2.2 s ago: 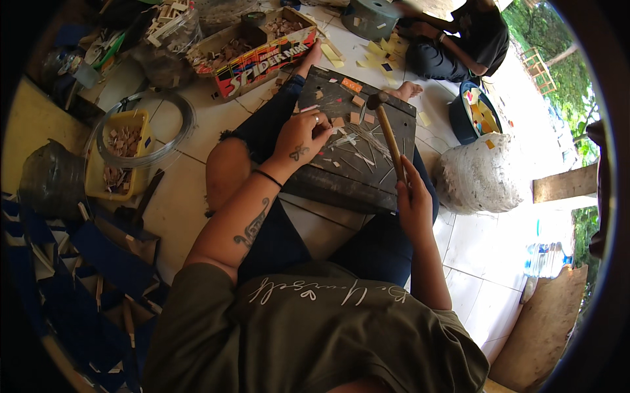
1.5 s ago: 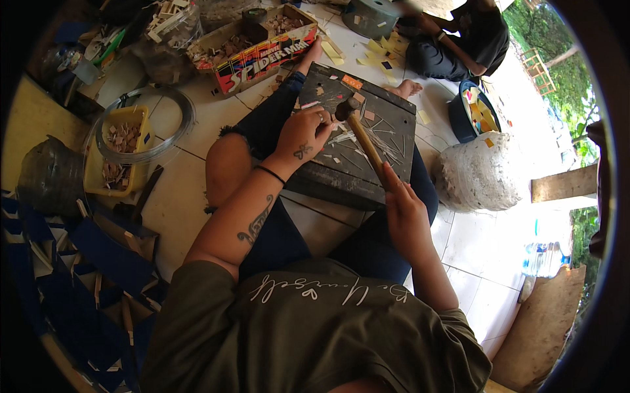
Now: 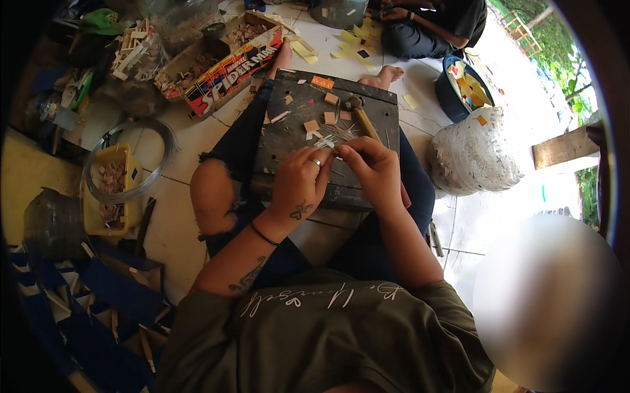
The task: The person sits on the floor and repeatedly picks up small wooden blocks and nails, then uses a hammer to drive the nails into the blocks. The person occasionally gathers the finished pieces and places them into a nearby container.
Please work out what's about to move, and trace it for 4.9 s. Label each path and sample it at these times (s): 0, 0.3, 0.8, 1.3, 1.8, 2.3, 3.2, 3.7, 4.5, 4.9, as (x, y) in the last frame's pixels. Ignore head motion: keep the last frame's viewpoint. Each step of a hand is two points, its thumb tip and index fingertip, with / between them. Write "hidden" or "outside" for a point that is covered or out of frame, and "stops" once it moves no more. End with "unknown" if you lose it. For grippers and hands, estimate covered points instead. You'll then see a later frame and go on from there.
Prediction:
wooden-handled hammer: (371, 129) (371, 129) (371, 129) (371, 129) (371, 129) (370, 137) (330, 157) (322, 160) (360, 134) (363, 134)
small wooden block: (334, 151) (334, 149) (343, 149) (312, 134) (289, 138) (292, 140) (294, 138) (295, 138) (286, 125) (134, 155)
left hand: (332, 161)/(331, 154) (335, 158)/(333, 155) (341, 155)/(339, 152) (314, 138)/(313, 129) (296, 143)/(293, 137) (297, 138)/(293, 137) (297, 135)/(293, 136) (298, 135)/(292, 138) (286, 125)/(284, 127) (124, 155)/(132, 149)
right hand: (339, 150)/(340, 151) (341, 148)/(339, 149) (354, 143)/(344, 148) (325, 122)/(329, 121) (293, 131)/(301, 130) (372, 147)/(382, 128) (368, 198)/(365, 159) (368, 193)/(365, 159) (393, 155)/(392, 130) (396, 149)/(405, 127)

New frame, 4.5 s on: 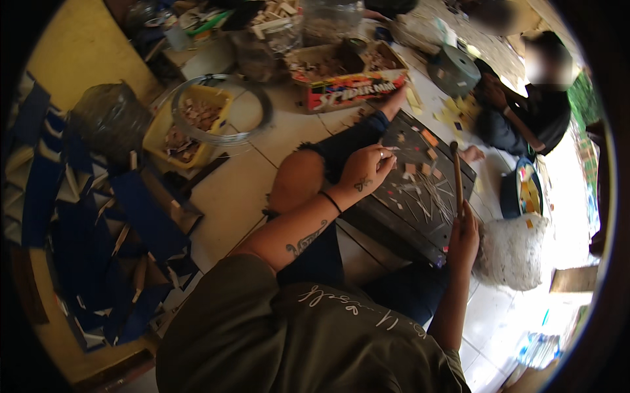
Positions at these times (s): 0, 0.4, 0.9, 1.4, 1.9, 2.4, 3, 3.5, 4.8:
wooden-handled hammer: (459, 192) (458, 192) (465, 178) (465, 178) (465, 178) (465, 178) (465, 178) (465, 178) (461, 201)
small wooden block: (391, 157) (234, 107) hidden hidden hidden hidden hidden hidden hidden
small wooden block: (432, 154) (432, 154) (432, 154) (430, 151) (399, 171) (396, 177) (394, 176) (394, 176) (398, 171)
thin metal nail: hidden hidden hidden (438, 196) (438, 185) (406, 177) (401, 176) (400, 175) hidden
left hand: (391, 157)/(388, 158) (224, 102)/(234, 101) (378, 139)/(380, 133) (425, 155)/(429, 149) (395, 173)/(396, 167) (393, 183)/(393, 175) (394, 182)/(393, 178) (395, 182)/(393, 177) (398, 176)/(395, 176)
right hand: (456, 221)/(465, 201) (459, 218)/(474, 203) (433, 197)/(436, 195) (437, 197)/(442, 194) (440, 192)/(441, 187) (412, 180)/(412, 175) (405, 173)/(410, 171) (404, 175)/(409, 174) (457, 226)/(465, 212)

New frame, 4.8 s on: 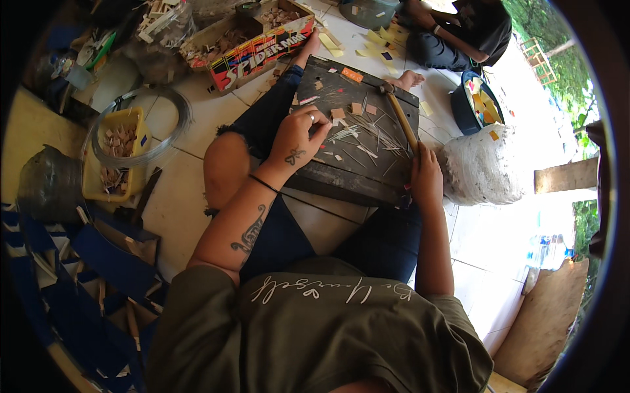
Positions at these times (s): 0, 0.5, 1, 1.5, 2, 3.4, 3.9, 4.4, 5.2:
wooden-handled hammer: (408, 132) (388, 153) (389, 154) (387, 154) (418, 131) (409, 118) stops
small wooden block: (324, 122) (320, 127) (319, 127) (320, 128) (267, 112) hidden hidden hidden hidden
small wooden block: (356, 108) (356, 108) (356, 108) (356, 108) (356, 108) (356, 108) (342, 110) (322, 129) (323, 127)
thin metal nail: hidden hidden hidden hidden hidden (384, 136) (392, 116) (342, 121) (327, 122)
left hand: (328, 126)/(325, 127) (325, 126)/(322, 128) (326, 127)/(321, 127) (325, 128)/(319, 130) (270, 107)/(269, 107) (332, 105)/(332, 91) (347, 115)/(343, 110) (325, 135)/(322, 127) (328, 134)/(322, 127)
right hand: (414, 158)/(419, 141) (397, 199)/(395, 167) (400, 198)/(396, 167) (399, 194)/(398, 163) (406, 159)/(413, 141) (382, 138)/(385, 137) (395, 125)/(388, 113) (349, 117)/(348, 115) (332, 122)/(336, 119)

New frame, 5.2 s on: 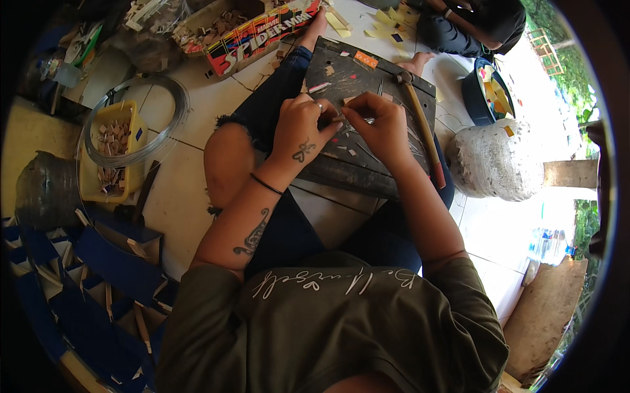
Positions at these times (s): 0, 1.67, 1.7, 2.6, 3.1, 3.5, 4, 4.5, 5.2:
wooden-handled hammer: (424, 126) (417, 149) (417, 151) (432, 158) (445, 164) (434, 175) (430, 136) (435, 120) (435, 120)
small wooden block: (335, 118) (325, 115) (325, 116) (327, 116) (327, 115) (327, 116) (193, 84) hidden hidden
left hand: (340, 125)/(333, 117) (334, 114)/(329, 114) (334, 114)/(329, 114) (334, 112)/(329, 113) (333, 113)/(328, 115) (335, 114)/(329, 115) (183, 86)/(186, 86) (246, 81)/(243, 71) (348, 105)/(342, 94)
right hand: (345, 113)/(349, 109) (415, 178)/(417, 147) (414, 180)/(417, 148) (417, 178)/(416, 141) (415, 178)/(414, 141) (414, 177)/(412, 142) (433, 145)/(440, 124) (397, 131)/(401, 124) (402, 128)/(403, 124)

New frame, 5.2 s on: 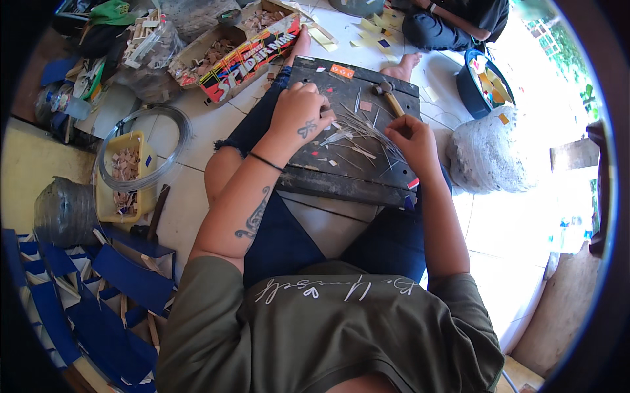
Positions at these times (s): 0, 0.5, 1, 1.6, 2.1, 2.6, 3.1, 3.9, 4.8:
wooden-handled hammer: (396, 107) (396, 107) (396, 107) (396, 107) (396, 107) (396, 107) (406, 132) (357, 157) (369, 146)
small wooden block: (326, 111) (317, 132) (315, 132) stops
thin metal nail: (384, 133) (357, 124) (325, 126) (327, 126) (326, 126) (322, 124) hidden hidden hidden
left hand: (330, 118)/(324, 108) (319, 135)/(316, 130) (321, 137)/(317, 132) (323, 136)/(318, 131) (323, 135)/(318, 131) (323, 131)/(318, 127) stops
right hand: (387, 133)/(388, 129) (361, 119)/(361, 118) (327, 123)/(332, 119) (327, 123)/(333, 119) (328, 125)/(333, 120) (325, 126)/(329, 122) (416, 148)/(425, 127) (391, 195)/(386, 160) (390, 191)/(387, 155)

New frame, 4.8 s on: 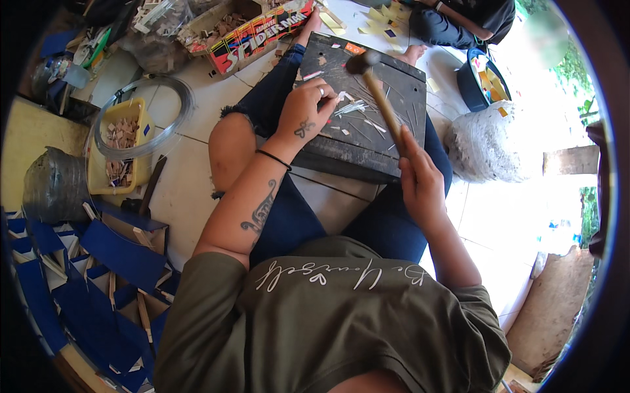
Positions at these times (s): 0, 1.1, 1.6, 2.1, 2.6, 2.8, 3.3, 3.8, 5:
wooden-handled hammer: (387, 114) (408, 127) stops
large clear plastic jug: (491, 143) (491, 144) (490, 147) (494, 197) (484, 202) (483, 204) (484, 204) (484, 203) (500, 184)
handful of wooden blocks: hidden hidden hidden hidden hidden hidden hidden (439, 177) (512, 197)
left hand: (336, 99)/(333, 98) (170, 102)/(167, 101) (371, 97)/(383, 52) (460, 207)/(473, 203) (448, 210)/(449, 208) (443, 211)/(444, 210) (446, 217)/(449, 216) (448, 221)/(450, 220) (475, 195)/(485, 194)
right hand: (401, 162)/(401, 126) (459, 136)/(477, 119) (496, 162)/(504, 162) (457, 218)/(461, 215) (465, 154)/(470, 152) (444, 163)/(462, 149) (435, 170)/(456, 146) (430, 167)/(449, 146) (521, 183)/(512, 173)

